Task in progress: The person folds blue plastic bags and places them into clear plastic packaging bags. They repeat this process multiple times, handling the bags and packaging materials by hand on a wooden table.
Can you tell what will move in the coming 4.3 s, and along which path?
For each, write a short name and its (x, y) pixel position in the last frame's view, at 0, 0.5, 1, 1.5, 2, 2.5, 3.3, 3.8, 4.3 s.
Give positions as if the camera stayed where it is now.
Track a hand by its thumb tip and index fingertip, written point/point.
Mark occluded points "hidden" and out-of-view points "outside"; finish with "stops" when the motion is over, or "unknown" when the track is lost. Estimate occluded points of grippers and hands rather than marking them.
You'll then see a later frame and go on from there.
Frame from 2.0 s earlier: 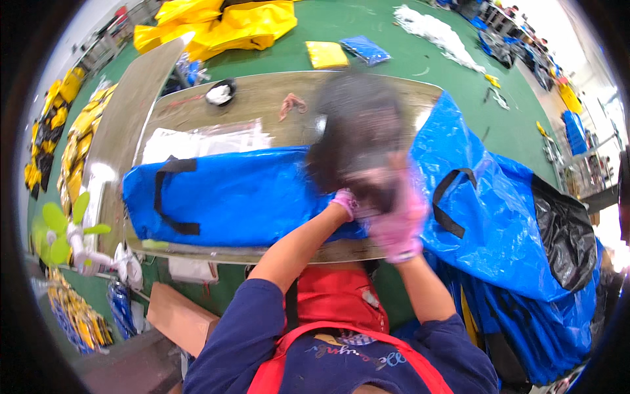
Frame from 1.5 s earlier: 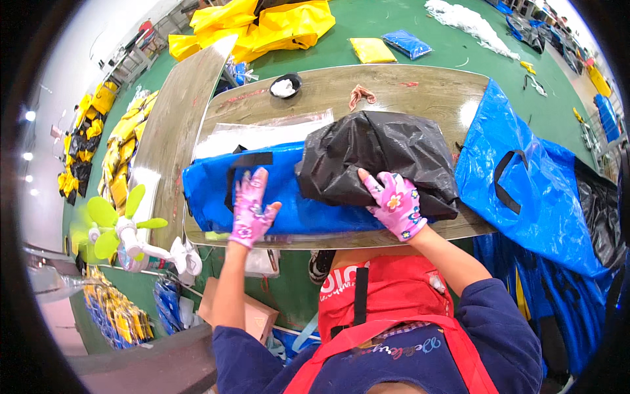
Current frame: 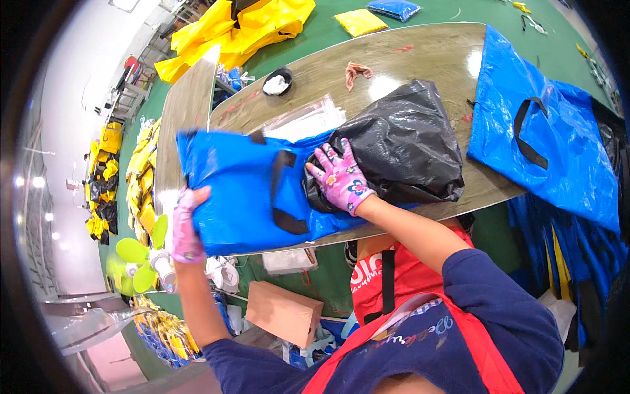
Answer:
blue bag with black base and handles: (315, 177) (391, 146) (396, 168) (434, 214) (440, 200) (446, 206) (471, 201) (463, 205) (390, 253)
clear plastic packaging bag: (300, 122) (300, 122) (300, 122) (300, 122) (300, 122) (300, 122) (285, 191) (332, 187) (333, 169)
left hand: (204, 189)/(206, 174) (430, 128)/(427, 110) (429, 131)/(436, 102) (379, 168)/(391, 159) (410, 256)/(395, 242) (346, 76)/(339, 76) (310, 183)/(306, 165) (359, 189)/(360, 176) (366, 214)/(362, 183)
right hand: (319, 182)/(310, 163) (360, 243)/(349, 229) (430, 192)/(437, 164) (498, 183)/(492, 171) (473, 237)/(473, 222) (487, 237)/(485, 224) (511, 231)/(507, 212) (509, 233)/(500, 213) (449, 254)/(443, 248)

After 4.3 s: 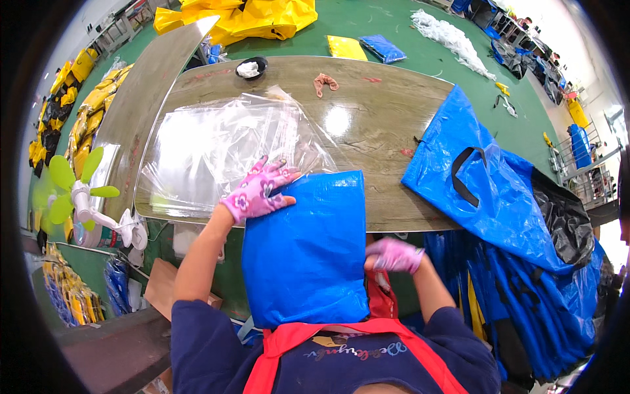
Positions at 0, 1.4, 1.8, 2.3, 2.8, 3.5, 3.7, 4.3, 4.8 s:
blue bag with black base and handles: (307, 248) (302, 235) (305, 234) (310, 242) (303, 243) (337, 253) (330, 252) (342, 254) (329, 254)
clear plastic packaging bag: (281, 148) (307, 138) (310, 140) (315, 132) (308, 132) (341, 150) (343, 149) (354, 173) (336, 199)
left hand: (294, 203)/(299, 176) (238, 201)/(232, 184) (246, 184)/(248, 178) (279, 198)/(275, 166) (272, 211)/(271, 194) (292, 235)/(280, 246) (280, 186)/(279, 190) (306, 259)/(300, 236) (281, 200)/(290, 207)
right hand: (364, 266)/(359, 261) (345, 165)/(341, 161) (344, 168)/(344, 170) (353, 180)/(358, 183) (326, 202)/(325, 175) (374, 221)/(372, 220) (371, 229)/(369, 222) (388, 212)/(382, 211) (368, 238)/(369, 243)

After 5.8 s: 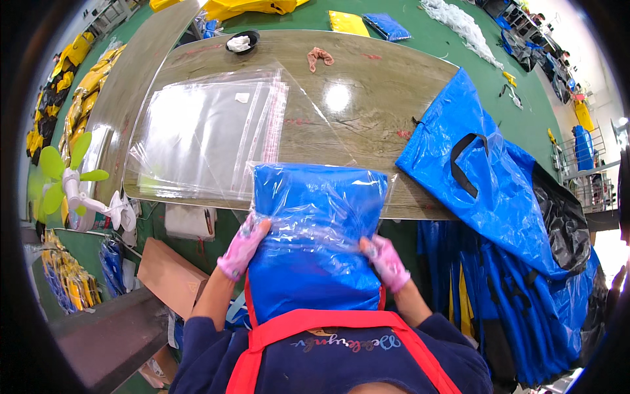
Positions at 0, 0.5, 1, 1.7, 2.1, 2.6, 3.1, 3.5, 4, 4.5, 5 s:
blue bag with black base and handles: (315, 241) (328, 233) (329, 238) (328, 157) (341, 146) (324, 142) (345, 123) (327, 227) (332, 224) (336, 189) (363, 90)
clear plastic packaging bag: (318, 209) (329, 214) (330, 225) (319, 139) (329, 140) (312, 134) (343, 109) (326, 218) (332, 217) (335, 180) (364, 83)
left hand: (270, 221)/(270, 209) (293, 270)/(278, 241) (285, 285)/(276, 253) (294, 225)/(283, 202) (349, 207)/(349, 174) (398, 172)/(408, 158) (307, 215)/(281, 177) (294, 286)/(272, 249) (295, 280)/(290, 256) (308, 243)/(299, 224) (348, 207)/(342, 196)
right hand: (360, 243)/(357, 236) (360, 259)/(367, 242) (365, 291)/(361, 272) (403, 258)/(424, 189) (384, 189)/(414, 165) (391, 194)/(422, 183) (411, 211)/(403, 192) (362, 248)/(346, 235) (383, 234)/(365, 218) (407, 232)/(380, 223) (437, 170)/(428, 153)

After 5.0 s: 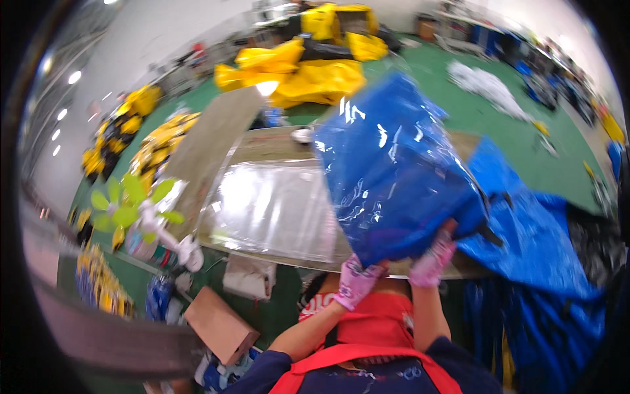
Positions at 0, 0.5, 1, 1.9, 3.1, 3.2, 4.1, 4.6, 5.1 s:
blue bag with black base and handles: (394, 172) (374, 218) (379, 217) (418, 134) (379, 215) (379, 215) (368, 277) (370, 273) (372, 268)
clear plastic packaging bag: (394, 167) (370, 217) (375, 216) (414, 128) (383, 200) (383, 200) (369, 271) (370, 267) (372, 266)
left hand: (386, 264)/(383, 258) (414, 236)/(419, 194) (444, 226)/(447, 196) (415, 288)/(423, 272) (209, 139)/(259, 150) (221, 132)/(264, 149) (357, 203)/(343, 197) (324, 180)/(329, 181) (293, 185)/(303, 184)
right hand: (452, 225)/(450, 216) (418, 245)/(448, 202) (445, 228)/(454, 210) (494, 160)/(500, 151) (544, 172)/(538, 149) (535, 164)/(528, 143) (383, 212)/(390, 212) (338, 186)/(338, 178) (477, 92)/(469, 91)

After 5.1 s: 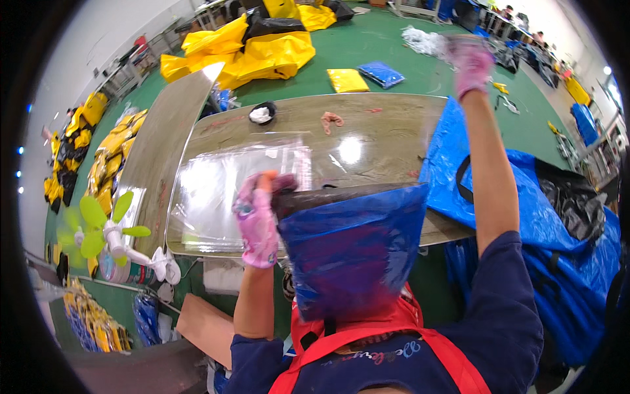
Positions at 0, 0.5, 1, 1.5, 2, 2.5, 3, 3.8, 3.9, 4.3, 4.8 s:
blue bag with black base and handles: (352, 246) (350, 249) (351, 243) (348, 238) (361, 252) (376, 24) (391, 76) stops
clear plastic packaging bag: (352, 244) (350, 249) (351, 243) (348, 238) (361, 252) (376, 24) (391, 76) stops
blue bag with black base and handles: (527, 187) (527, 187) (527, 187) (527, 187) (527, 187) (513, 190) (521, 217) (417, 203) (391, 211) (357, 193) (340, 183)
left hand: (257, 179)/(267, 175) (239, 189)/(243, 183) (235, 234)/(243, 230) (266, 189)/(272, 165) (374, 238)/(355, 205) (316, 233)/(312, 203) (408, 114)/(411, 135) (168, 159)/(151, 149) (150, 185)/(136, 178) (199, 212)/(182, 192) (363, 207)/(362, 181)
right hand: (440, 58)/(432, 57) (425, 175)/(409, 177) (431, 215)/(424, 209) (421, 224)/(413, 217) (381, 232)/(374, 208) (408, 208)/(413, 176) (383, 292)/(378, 274) (500, 244)/(511, 222) (467, 262)/(479, 237) (408, 192)/(405, 169) (404, 90)/(413, 83)

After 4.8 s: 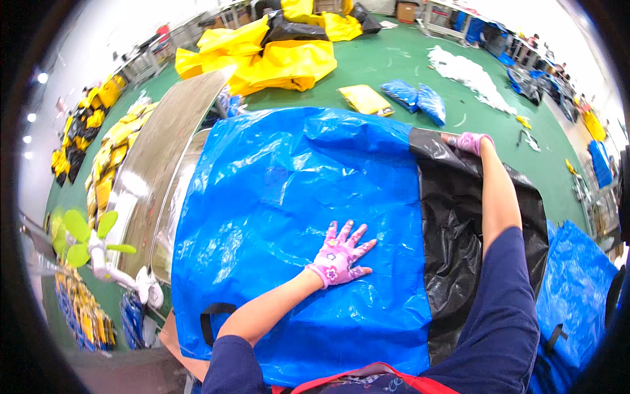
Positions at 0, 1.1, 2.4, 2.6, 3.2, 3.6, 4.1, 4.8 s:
blue bag with black base and handles: (349, 246) (326, 288) (316, 265) (323, 260) (351, 269) (393, 265) (393, 276) (374, 261)
black bowl with white cloth: (261, 144) (261, 144) (142, 304) (225, 336) hidden hidden hidden (257, 341)
left hand: (372, 270)/(376, 239) (243, 286)/(234, 277) (143, 308)/(145, 304) (226, 344)/(228, 342) (165, 291)/(159, 282) (263, 254)/(260, 223) (396, 282)/(408, 258) (307, 290)/(325, 271)
right hand: (444, 131)/(454, 122) (379, 291)/(377, 242) (354, 276)/(356, 244) (358, 272)/(357, 245) (391, 294)/(390, 267) (475, 232)/(487, 214) (445, 334)/(452, 300) (452, 231)/(460, 229)

